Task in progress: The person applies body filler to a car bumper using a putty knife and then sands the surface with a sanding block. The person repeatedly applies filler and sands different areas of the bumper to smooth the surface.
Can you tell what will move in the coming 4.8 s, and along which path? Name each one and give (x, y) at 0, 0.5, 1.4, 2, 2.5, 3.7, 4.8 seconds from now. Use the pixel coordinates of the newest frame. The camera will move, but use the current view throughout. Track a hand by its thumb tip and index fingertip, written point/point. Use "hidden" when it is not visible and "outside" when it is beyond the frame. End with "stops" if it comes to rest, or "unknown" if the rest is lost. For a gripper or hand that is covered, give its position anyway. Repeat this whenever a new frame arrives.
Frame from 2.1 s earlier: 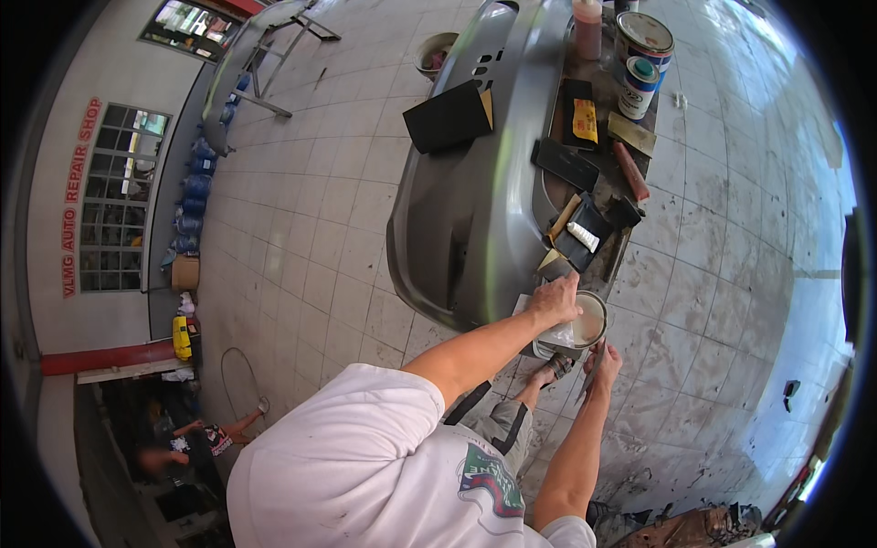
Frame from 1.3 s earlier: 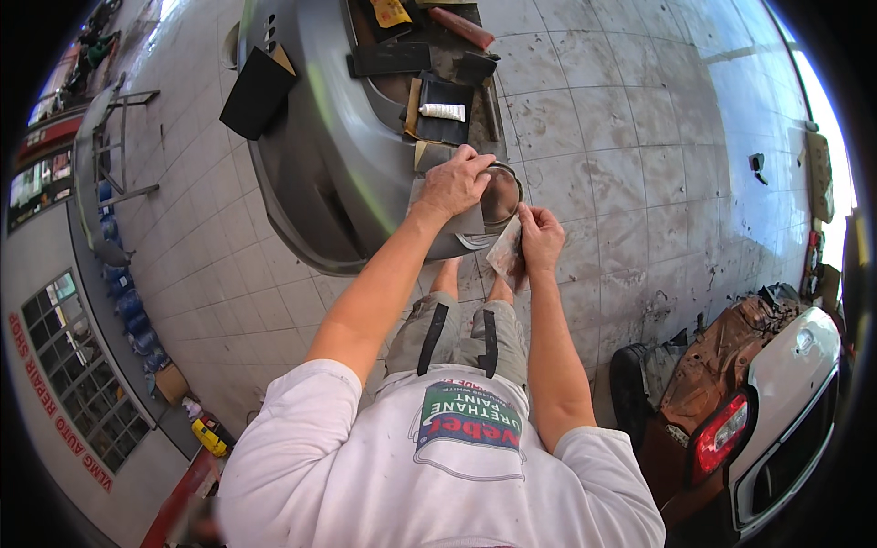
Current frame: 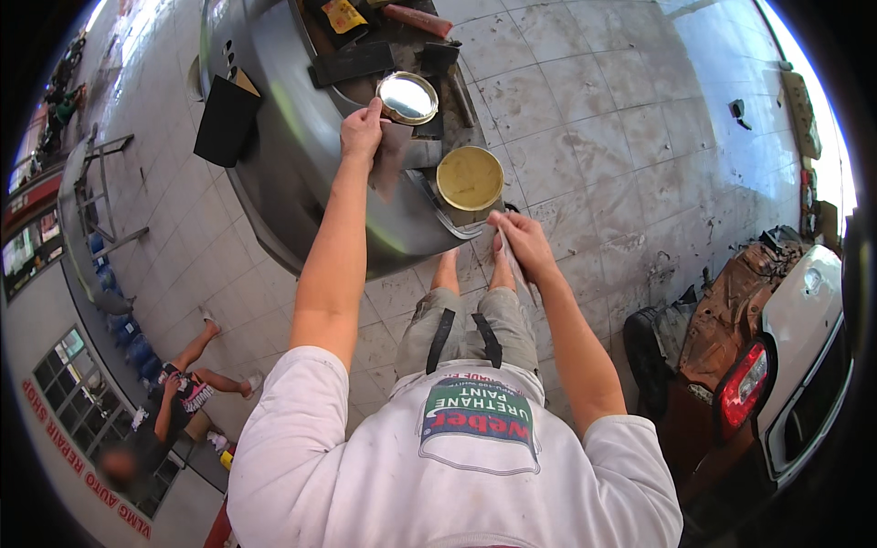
gray metal putty spreader: (388, 162) (447, 230) (456, 192) (438, 179) (446, 177) (549, 317) (622, 212)
orange-stained metal mixing plate: (515, 264) (483, 302) (492, 272) (521, 252) (558, 228) (623, 220) (622, 275)
left hand: (373, 103)/(379, 117) (412, 225)/(416, 220) (463, 194)/(462, 186) (433, 181)/(437, 171) (438, 189)/(440, 176) (525, 349)/(534, 339) (393, 101)/(394, 102)
right hand: (486, 212)/(484, 219) (441, 257)/(450, 275) (475, 234)/(484, 205) (514, 227)/(511, 224) (567, 223)/(560, 217) (644, 209)/(614, 190) (638, 276)/(626, 267)

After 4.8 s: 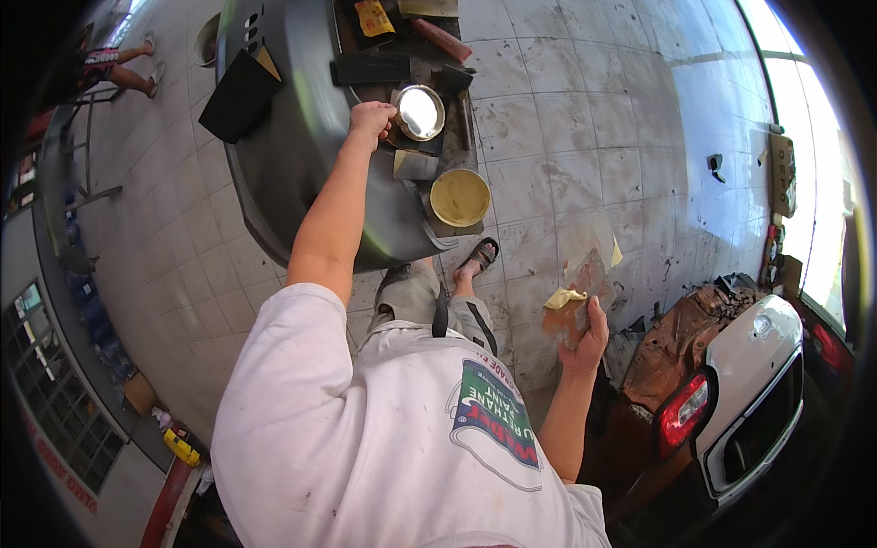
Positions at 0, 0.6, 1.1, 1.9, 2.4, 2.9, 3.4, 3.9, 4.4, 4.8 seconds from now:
round metal can lid: (418, 112) (457, 195) (480, 203) stops
gray metal putty spreader: (586, 247) (592, 236) (595, 246) (561, 244) (587, 315) (599, 325) (604, 314) (613, 308) (632, 286) (623, 250)
orange-stained metal mixing plate: (578, 299) (580, 292) (585, 298) (546, 296) (534, 352) (543, 359) (553, 349) (561, 343) (577, 319) (577, 293)
small white hardener tube: hidden (419, 120) (420, 120) (403, 363) (478, 428) (494, 409) (506, 399) (518, 389) (536, 357) (493, 239)
left hand: (395, 109)/(395, 110) (454, 226)/(452, 222) (410, 123)/(408, 112) (385, 325)/(404, 296) (483, 407)/(462, 395) (496, 394)/(470, 387) (507, 387)/(484, 380) (517, 379)/(498, 372) (534, 356)/(512, 344) (493, 244)/(477, 234)
right hand: (593, 302)/(583, 293) (598, 294)/(589, 284) (599, 303)/(589, 292) (566, 300)/(553, 280) (555, 359)/(541, 336) (561, 361)/(542, 346) (570, 352)/(552, 336) (580, 345)/(562, 331) (592, 322)/(576, 309) (595, 302)/(585, 288)

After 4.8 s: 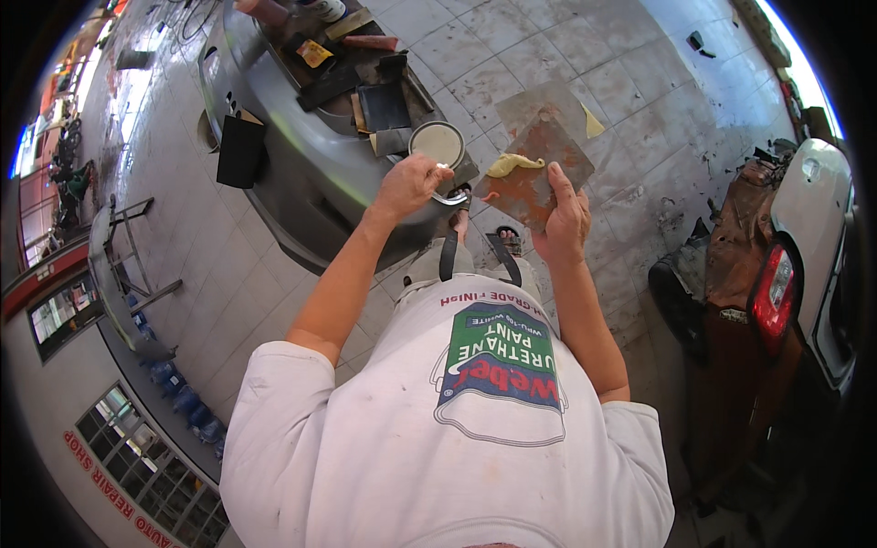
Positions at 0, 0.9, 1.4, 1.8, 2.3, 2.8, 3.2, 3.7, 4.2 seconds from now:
gray metal putty spreader: (551, 104) (362, 233) (255, 333) (228, 367) (193, 348) (141, 289) (122, 267) (135, 206) (114, 204)
orange-stained metal mixing plate: (534, 171) (437, 259) (308, 315) (245, 315) (201, 323) (149, 284) (149, 217) (153, 189) (135, 171)
small white hardener tube: (441, 167) (433, 142) (433, 142) (433, 142) (433, 142) (433, 142) (433, 142) hidden hidden
left hand: (449, 173)/(435, 173) (342, 230)/(341, 204) (255, 347)/(251, 340) (241, 376)/(240, 373) (195, 352)/(191, 348) (144, 303)/(140, 295) (131, 280)/(122, 275) (138, 214)/(134, 208) (118, 219)/(113, 217)
right hand: (555, 170)/(544, 164) (454, 243)/(437, 240) (306, 314)/(305, 306) (238, 307)/(243, 302) (198, 322)/(198, 315) (143, 286)/(151, 279) (144, 214)/(149, 211) (147, 185)/(157, 182) (131, 171)/(137, 166)

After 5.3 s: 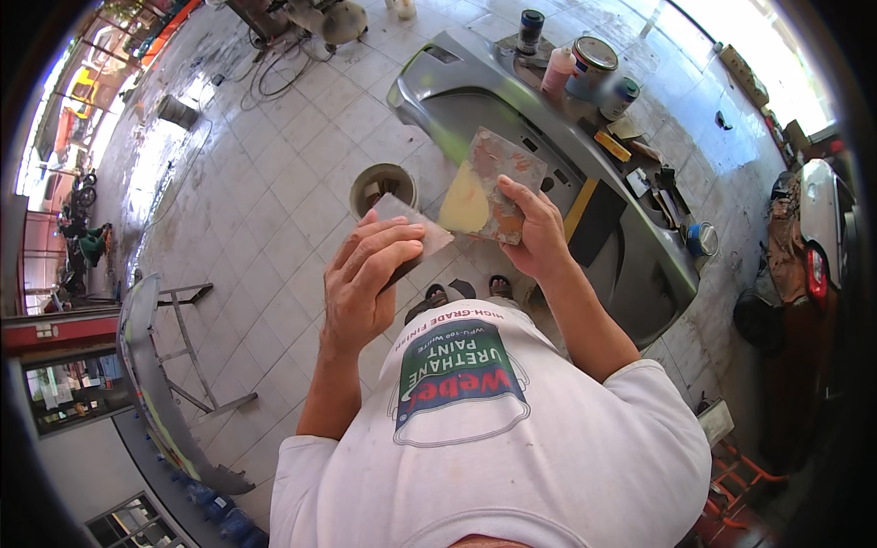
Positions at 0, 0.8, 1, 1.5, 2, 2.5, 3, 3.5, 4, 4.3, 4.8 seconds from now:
gray metal putty spreader: (408, 232) (401, 229) (409, 242) (367, 240) (358, 235) (391, 238) (396, 196) (385, 222) (358, 195) (360, 213) (416, 226)
orange-stained metal mixing plate: (493, 186) (479, 221) (483, 193) (455, 189) (469, 175) (474, 162) (462, 169) (456, 181) (441, 198) (459, 189) (476, 167)
left hand: (410, 262)/(427, 252) (390, 255)/(410, 239) (445, 259)/(461, 250) (391, 258)/(395, 239) (350, 263)/(357, 237) (409, 252)/(421, 240) (395, 222)/(412, 201) (399, 239)/(419, 228) (363, 219)/(377, 196) (357, 229)/(376, 214) (408, 241)/(418, 221)
right hand: (500, 180)/(489, 180) (477, 220)/(471, 224) (484, 188)/(479, 188) (480, 186)/(455, 182) (477, 183)/(470, 175) (479, 156)/(475, 153) (464, 176)/(467, 175) (448, 171)/(447, 175) (444, 196)/(449, 187) (459, 183)/(463, 183) (480, 167)/(476, 161)

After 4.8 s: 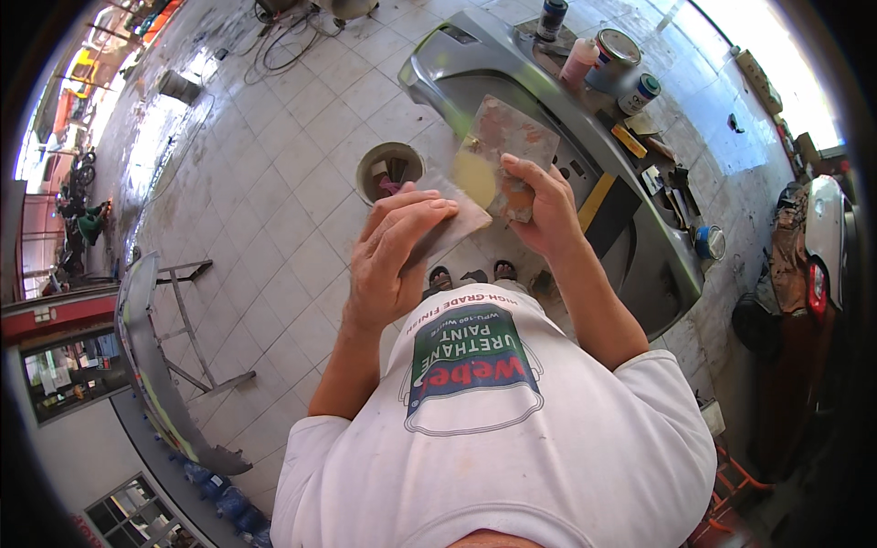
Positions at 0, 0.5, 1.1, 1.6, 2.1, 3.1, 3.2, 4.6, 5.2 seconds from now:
gray metal putty spreader: (445, 219) (407, 209) (434, 218) (416, 244) (442, 238) (446, 232) (445, 238) (426, 217) (449, 218)
orange-stained metal mixing plate: (506, 158) (507, 166) (492, 166) (514, 168) (468, 180) (497, 191) (503, 190) (495, 192) (517, 182)
left hand: (434, 233)/(449, 214) (412, 226)/(434, 213) (446, 266)/(451, 215) (430, 283)/(429, 251) (437, 270)/(447, 227) (451, 272)/(459, 235) (449, 274)/(457, 237) (442, 257)/(449, 211) (455, 262)/(470, 219)
right hand: (511, 159)/(505, 151) (509, 162)/(510, 160) (502, 163)/(485, 158) (519, 176)/(508, 164) (467, 190)/(462, 169) (491, 200)/(498, 188) (501, 189)/(506, 179) (508, 188)/(500, 184) (515, 192)/(517, 180)

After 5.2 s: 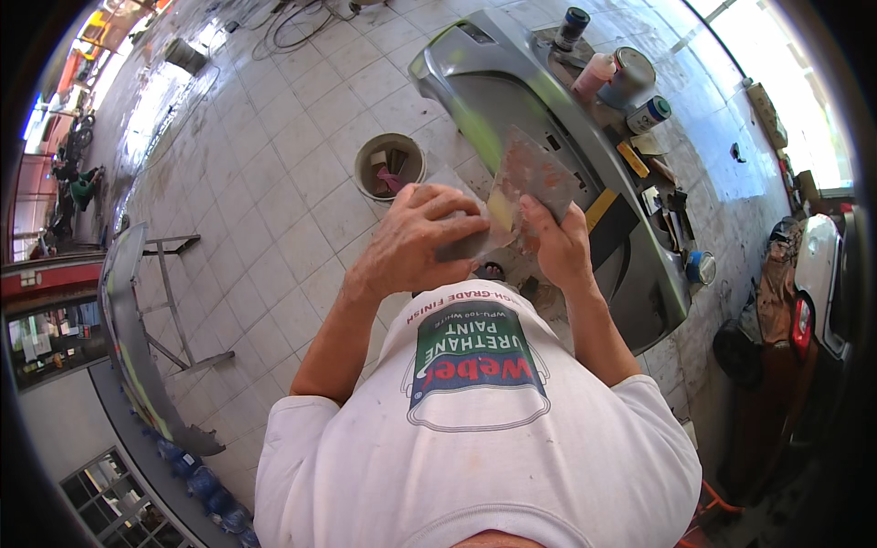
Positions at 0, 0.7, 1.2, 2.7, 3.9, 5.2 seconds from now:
gray metal putty spreader: (458, 219) (451, 217) (457, 223) (507, 183) (434, 143) (471, 142)
orange-stained metal mixing plate: (529, 192) (537, 190) (555, 189) (559, 177) (498, 167) (506, 210)
left hand: (457, 264)/(479, 223) (446, 252)/(468, 219) (457, 275)/(478, 235) (514, 217)/(520, 191) (432, 167)/(447, 147) (457, 130)/(474, 138)
right hand: (526, 202)/(528, 190) (536, 192)/(525, 189) (558, 185)/(555, 187) (561, 174)/(546, 178) (501, 163)/(499, 164) (504, 210)/(500, 209)

